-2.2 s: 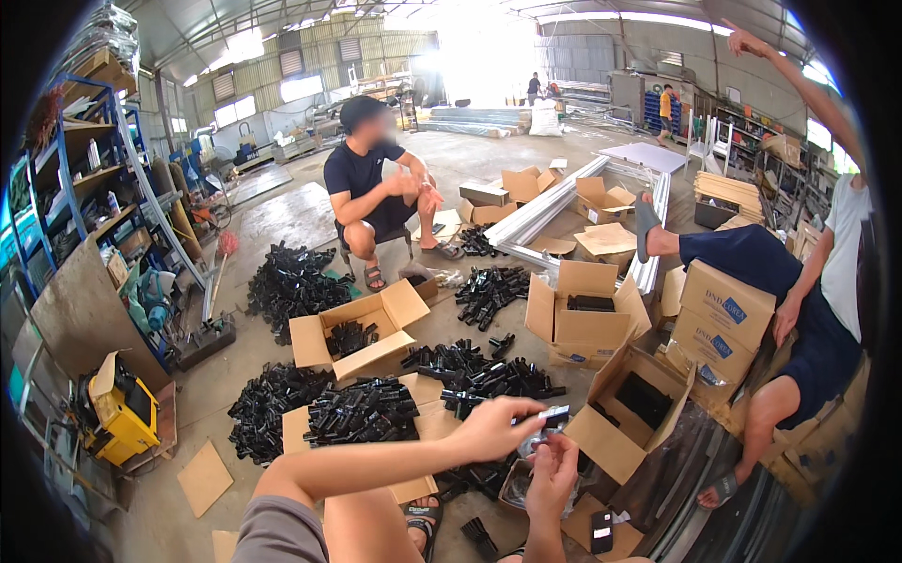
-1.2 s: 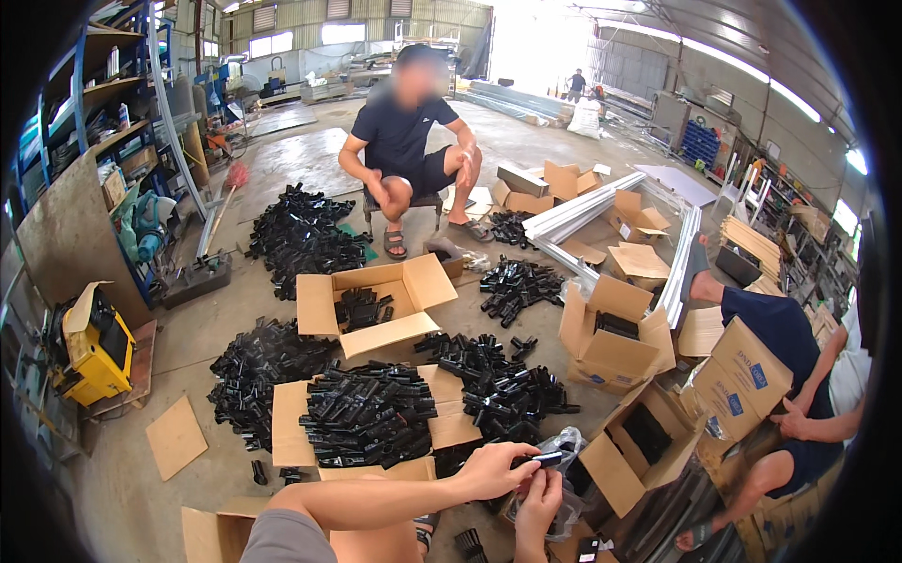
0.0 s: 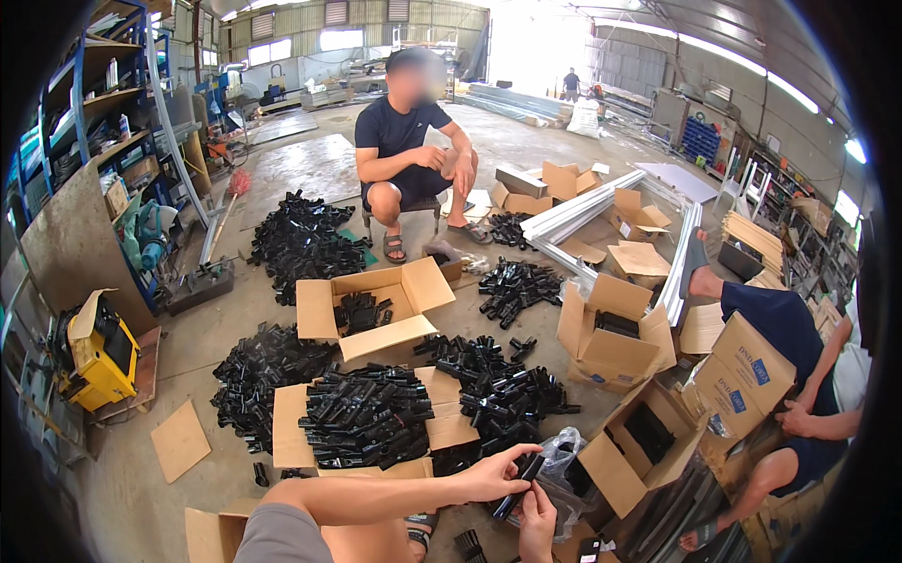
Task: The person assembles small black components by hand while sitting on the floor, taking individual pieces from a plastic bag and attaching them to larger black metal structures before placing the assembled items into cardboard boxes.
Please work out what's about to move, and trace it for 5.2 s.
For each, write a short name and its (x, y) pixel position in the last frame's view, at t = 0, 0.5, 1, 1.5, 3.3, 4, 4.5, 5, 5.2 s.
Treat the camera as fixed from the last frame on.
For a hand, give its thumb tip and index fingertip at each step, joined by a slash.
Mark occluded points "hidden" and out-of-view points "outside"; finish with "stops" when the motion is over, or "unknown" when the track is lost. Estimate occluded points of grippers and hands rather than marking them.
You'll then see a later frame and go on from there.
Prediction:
black metal hinge assembly: (523, 479) (518, 477) (512, 472) (516, 476) (496, 436) (370, 410) (342, 381) (335, 384) (328, 388)
left hand: (528, 485)/(543, 448) (523, 481)/(525, 455) (520, 472)/(517, 460) (523, 481)/(520, 470) (505, 447)/(499, 448) (370, 387)/(370, 393) (347, 394)/(339, 385) stops
right hand: (529, 490)/(523, 481) (515, 496)/(519, 482) (512, 496)/(515, 485) (519, 492)/(520, 484) (557, 503)/(548, 501) outside outside outside outside

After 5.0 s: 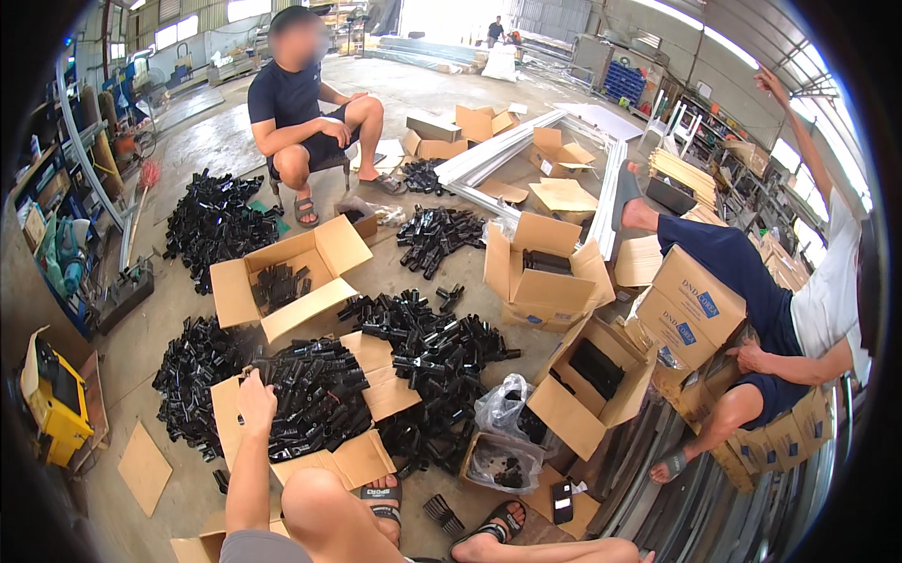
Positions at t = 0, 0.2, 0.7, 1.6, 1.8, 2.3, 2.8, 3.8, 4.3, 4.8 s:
black metal hinge assembly: (443, 514) (443, 514) (443, 514) (443, 514) (443, 514) (443, 514) (443, 514) (437, 513) (447, 506) (462, 478)
left hand: (272, 385)/(259, 373) (275, 387)/(260, 373) (275, 379)/(265, 367) (450, 485)/(447, 479) (456, 478)/(450, 475) (456, 466)/(444, 470) (461, 465)/(463, 453) unknown
right hand: (544, 544)/(537, 548) (638, 551)/(622, 555) (641, 554)/(626, 556) (596, 509)/(594, 507) (605, 501)/(602, 502) (607, 502)/(604, 506) (441, 515)/(456, 511) (445, 513)/(453, 512) (453, 510)/(460, 510) (446, 482)/(442, 478)

